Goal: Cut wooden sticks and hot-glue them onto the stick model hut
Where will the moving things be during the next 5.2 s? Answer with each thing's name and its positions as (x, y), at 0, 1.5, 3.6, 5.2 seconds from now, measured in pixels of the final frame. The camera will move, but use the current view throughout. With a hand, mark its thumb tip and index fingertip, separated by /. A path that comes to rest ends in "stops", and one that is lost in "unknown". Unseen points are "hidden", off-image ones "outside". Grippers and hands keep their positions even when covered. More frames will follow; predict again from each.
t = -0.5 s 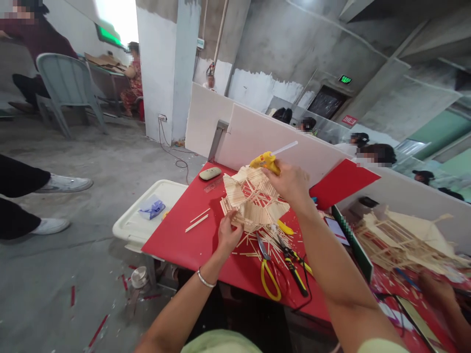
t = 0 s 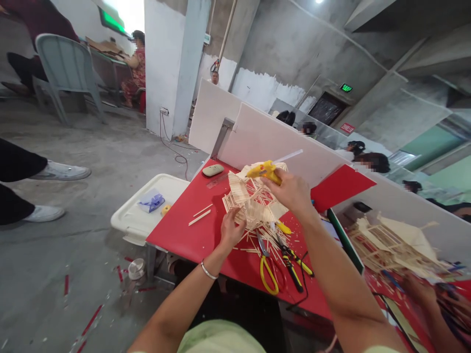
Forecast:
yellow hot glue gun: (265, 172) (235, 174) hidden (281, 217)
wooden stick model hut: (255, 198) (254, 200) (263, 192) hidden
right hand: (264, 178)/(270, 173) (236, 179)/(241, 174) unknown

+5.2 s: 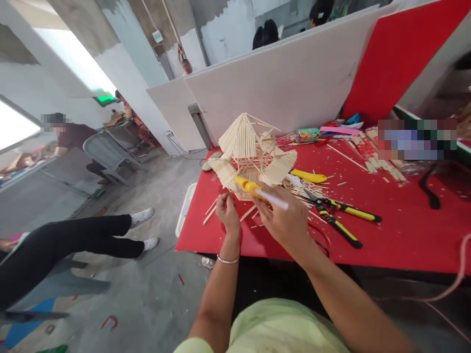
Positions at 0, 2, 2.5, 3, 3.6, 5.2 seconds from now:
yellow hot glue gun: (251, 187) (226, 208) (216, 207) (219, 189) (214, 173) (216, 169)
wooden stick model hut: hidden hidden hidden (246, 158) (241, 159) (237, 165)
right hand: (257, 199)/(257, 184) (240, 216)/(229, 203) (230, 216)/(221, 204) (226, 200)/(228, 182) (216, 182)/(223, 169) (215, 179)/(227, 166)

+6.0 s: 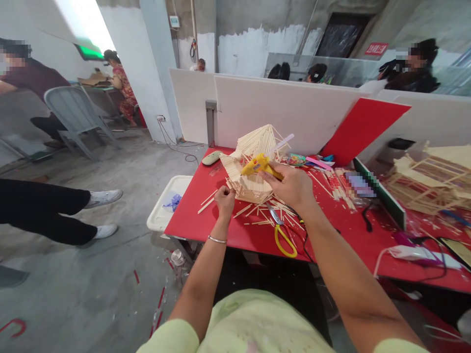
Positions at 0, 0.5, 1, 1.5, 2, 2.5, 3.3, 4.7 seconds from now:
yellow hot glue gun: (259, 165) (263, 183) (265, 182) (267, 182) (262, 178) (266, 183) (260, 171) (260, 171)
right hand: (261, 172)/(265, 164) (262, 194)/(263, 196) (263, 192)/(263, 196) (265, 191)/(262, 198) (263, 187)/(263, 188) (264, 191)/(261, 197) (260, 180)/(265, 183) (260, 182)/(268, 182)

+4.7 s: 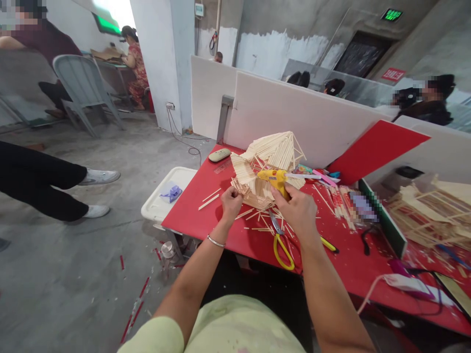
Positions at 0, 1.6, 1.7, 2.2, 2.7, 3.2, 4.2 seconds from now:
yellow hot glue gun: (274, 177) hidden (249, 160) (244, 159) (246, 156) (299, 175) (292, 189)
wooden stick model hut: (268, 169) (264, 176) (264, 177) (263, 178) (263, 178) (266, 170) (271, 168)

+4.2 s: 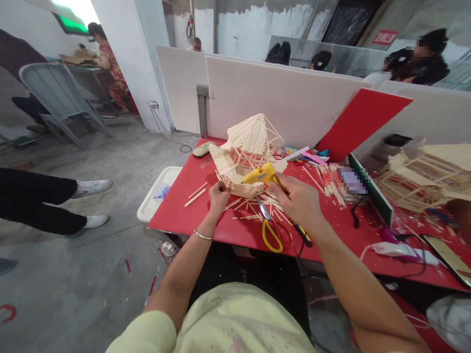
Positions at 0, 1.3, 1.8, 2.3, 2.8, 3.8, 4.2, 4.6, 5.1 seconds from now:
yellow hot glue gun: (263, 174) (263, 177) (261, 183) (263, 178) (268, 174) (265, 187) (285, 195) (274, 206) (266, 212)
right hand: (270, 184)/(271, 173) (269, 185)/(272, 175) (268, 192)/(270, 181) (269, 190)/(272, 180) (272, 187)/(277, 176) (267, 199)/(274, 187) (287, 211)/(295, 198) (278, 217)/(280, 204) (279, 225)/(277, 212)

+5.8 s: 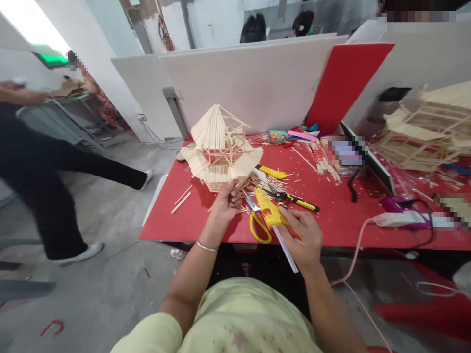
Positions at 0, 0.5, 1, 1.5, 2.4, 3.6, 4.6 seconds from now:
yellow hot glue gun: (269, 209) (288, 189) (281, 173) (291, 160) (280, 174) (252, 185) (238, 194)
wooden stick model hut: (221, 151) (229, 151) (227, 153) (225, 152) (220, 152) (206, 155) (204, 157)
left hand: (234, 179)/(237, 183) (242, 190)/(240, 197) (242, 195)/(238, 199) (240, 190)/(235, 182) (233, 182)/(232, 184) (204, 196)/(202, 189) (203, 197)/(198, 191)
right hand: (280, 222)/(279, 208) (292, 202)/(295, 190) (283, 182)/(283, 174) (293, 171)/(295, 162) (284, 183)/(286, 175) (256, 194)/(257, 186) (241, 204)/(242, 193)

